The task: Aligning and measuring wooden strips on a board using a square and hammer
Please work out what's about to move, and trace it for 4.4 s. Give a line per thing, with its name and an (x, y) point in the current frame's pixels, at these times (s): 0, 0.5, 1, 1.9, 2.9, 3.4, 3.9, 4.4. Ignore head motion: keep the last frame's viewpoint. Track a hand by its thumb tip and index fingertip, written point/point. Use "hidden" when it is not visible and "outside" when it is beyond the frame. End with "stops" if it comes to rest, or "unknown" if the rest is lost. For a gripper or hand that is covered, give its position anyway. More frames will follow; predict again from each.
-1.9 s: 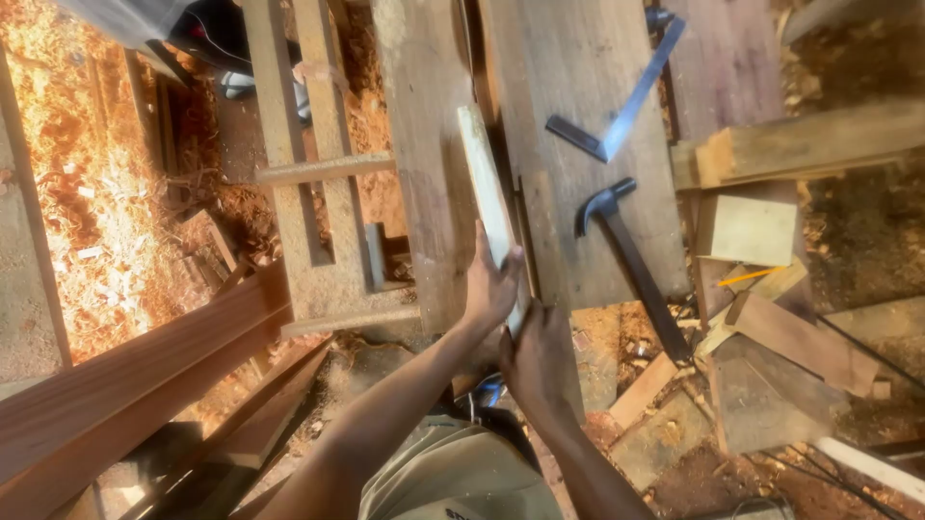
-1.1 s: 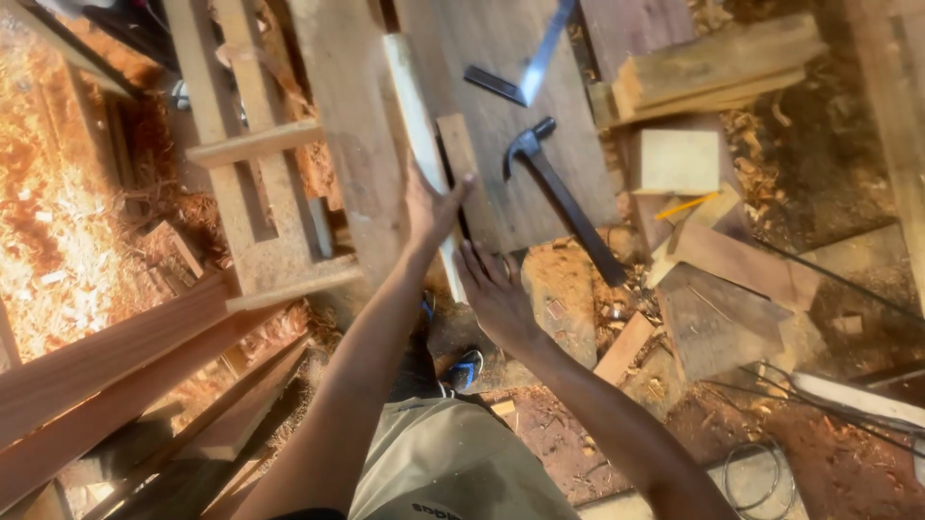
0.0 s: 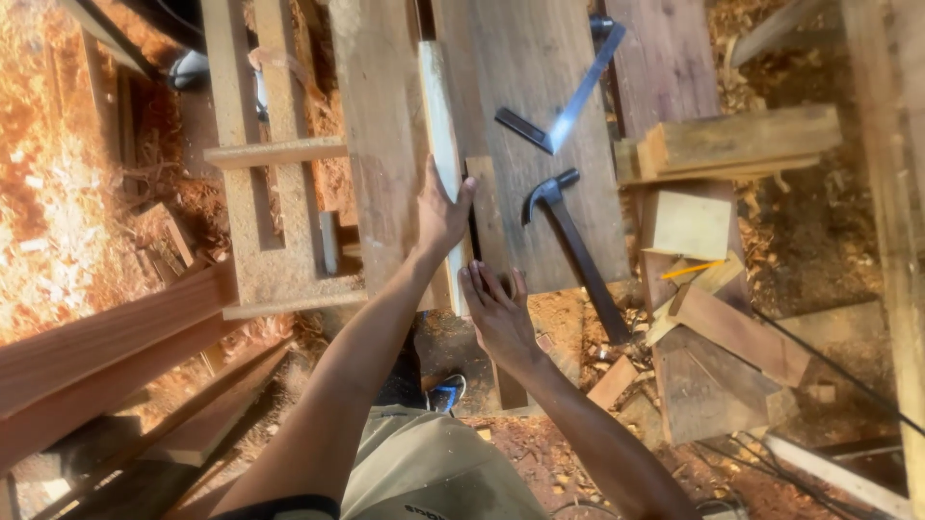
pale wooden strip: (447, 178) (442, 175) (438, 172) (435, 163) (433, 151) (431, 145) (430, 135) (427, 130)
left hand: (473, 180)/(431, 157) (473, 175)/(432, 151) (470, 169)/(430, 148) (468, 161)/(428, 140) (462, 148)/(424, 126) (461, 140)/(422, 119) (460, 131)/(422, 111) (456, 126)/(419, 105)
right hand: (469, 313)/(464, 273) (476, 309)/(462, 269) (455, 311)/(457, 262) (458, 302)/(459, 250) (457, 288)/(460, 238) (454, 282)/(457, 229) (452, 271)/(457, 219) (450, 269)/(453, 215)

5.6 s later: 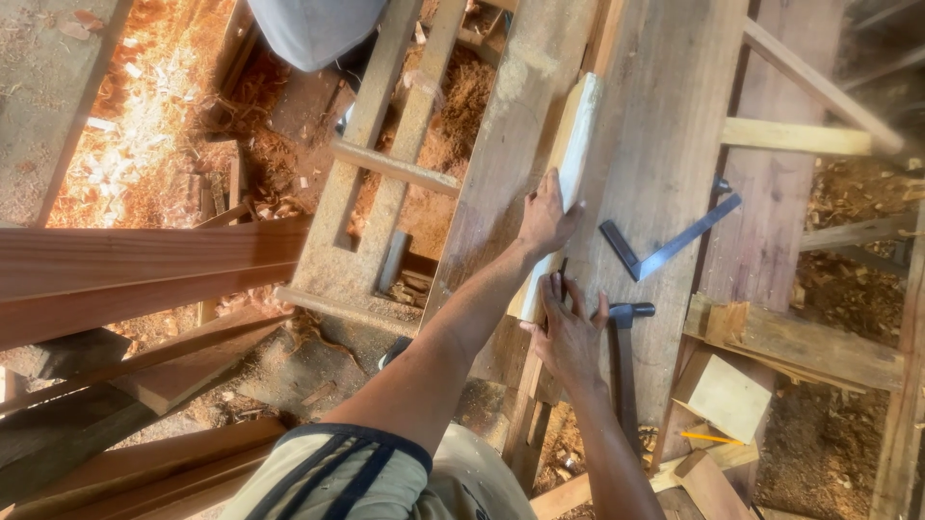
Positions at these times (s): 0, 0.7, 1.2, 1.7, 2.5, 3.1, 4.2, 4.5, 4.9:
pale wooden strip: (556, 196) (559, 185) (561, 181) (562, 174) (569, 164) (571, 158) (575, 141) (576, 142) (579, 155)
steel try square with black handle: (663, 254) (663, 254) (663, 254) (663, 254) (671, 230) (652, 236) stops
left hand: (582, 204)/(556, 170) (587, 194)/(558, 161) (580, 219)/(550, 189) (582, 209)/(552, 179) (587, 202)/(556, 173) (586, 197)/(557, 168) (592, 179)/(558, 153) (600, 185)/(560, 135) (534, 263)/(563, 222)
right hand: (520, 321)/(545, 278) (521, 310)/(548, 266) (526, 310)/(548, 261) (527, 300)/(551, 255) (631, 258)/(620, 238) (536, 281)/(553, 246) (541, 263)/(557, 228) (549, 268)/(563, 222) (554, 274)/(559, 229)

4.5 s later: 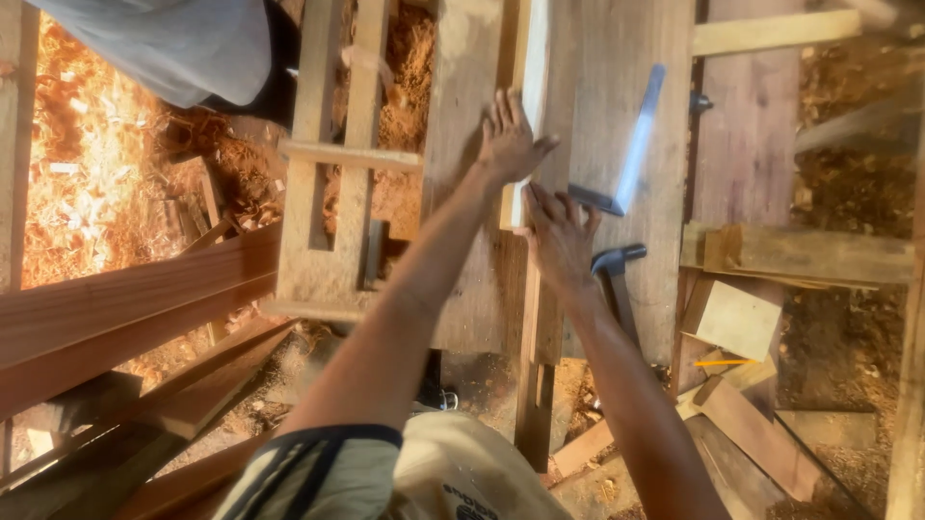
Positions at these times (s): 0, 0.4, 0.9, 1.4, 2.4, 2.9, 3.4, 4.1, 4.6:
pale wooden strip: (528, 94) (531, 108) (531, 105) (532, 96) (533, 85) (533, 82) (535, 74) (534, 69) (535, 56)
left hand: (562, 134)/(511, 88) (508, 231)/(529, 183) (511, 227)/(532, 171) (513, 219)/(531, 162) (514, 204)/(532, 146) (515, 198)/(534, 139) (515, 190)/(535, 133) (526, 176)/(539, 117) (528, 168)/(541, 107)
right hand: (524, 233)/(529, 183) (530, 239)/(525, 192) (543, 239)/(528, 186) (546, 227)/(529, 176) (535, 202)/(529, 174) (536, 199)/(531, 162) (540, 192)/(533, 154) (545, 186)/(532, 151) (543, 171)/(533, 143)

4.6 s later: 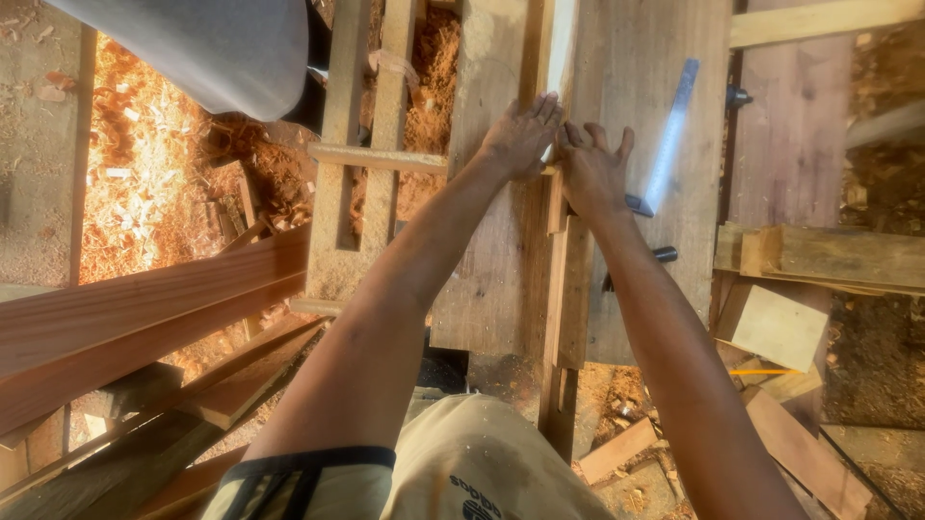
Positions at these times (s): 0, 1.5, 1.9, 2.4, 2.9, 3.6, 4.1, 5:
pale wooden strip: (558, 55) (559, 38) (560, 36) (562, 37) (562, 41) (563, 20) (565, 17) (567, 4)
left hand: (551, 168)/(565, 106) (538, 149)/(549, 112) (540, 142)/(551, 104) (533, 135)/(559, 91) (534, 134)/(556, 84) (541, 121)/(555, 72) (543, 113)/(557, 68) (536, 105)/(557, 60)
right hand: (565, 170)/(556, 143) (579, 156)/(559, 116) (581, 149)/(561, 109) (574, 130)/(565, 101) (579, 132)/(563, 107) (589, 125)/(566, 93) (590, 119)/(566, 78) (589, 107)/(568, 74)

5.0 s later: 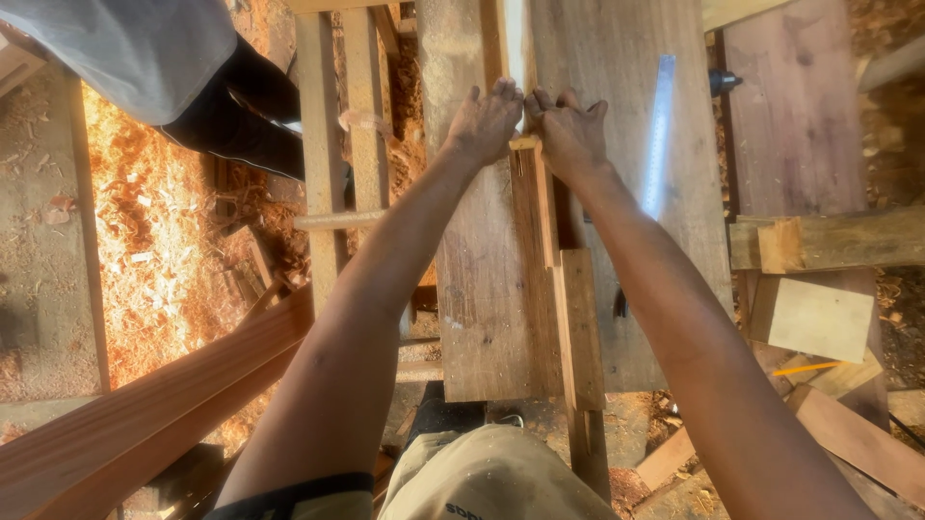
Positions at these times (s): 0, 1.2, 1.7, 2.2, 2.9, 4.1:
pale wooden strip: (515, 39) (514, 28) (512, 18) (508, 1) outside outside
left hand: (506, 141)/(518, 92) (511, 127)/(518, 80) (511, 110)/(518, 82) (505, 114)/(518, 78) (505, 105)/(514, 75) (495, 6)/outside
right hand: (559, 136)/(530, 106) (543, 130)/(529, 89) (543, 123)/(526, 86) (549, 115)/(523, 77) (548, 106)/(512, 81) (528, 4)/outside

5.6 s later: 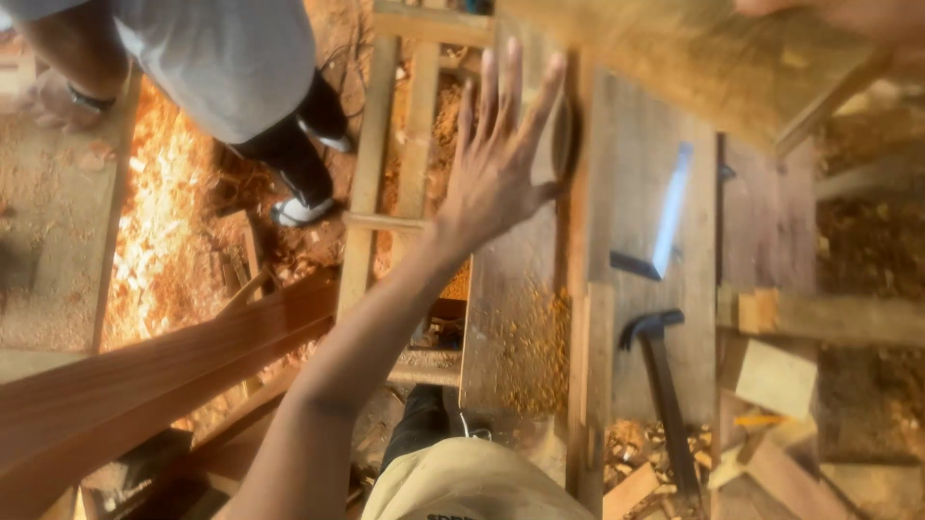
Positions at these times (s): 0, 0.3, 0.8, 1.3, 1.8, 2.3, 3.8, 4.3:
pale wooden strip: (694, 58) (684, 321) (576, 400) (556, 387) (549, 375) (552, 379) (571, 308) (572, 291)
left hand: (572, 186)/(548, 67) (570, 326)/(610, 300) (602, 441)/(560, 348) (552, 386)/(538, 341) (544, 369)/(532, 337) (553, 373)/(532, 339) (575, 306)/(555, 275) (576, 286)/(555, 259)
right hand: (818, 47)/(785, 33) (764, 262)/(729, 261) (553, 505)/(549, 467) outside/(547, 484) outside/(549, 483) outside/(544, 482) (574, 454)/(571, 417) (573, 435)/(572, 404)

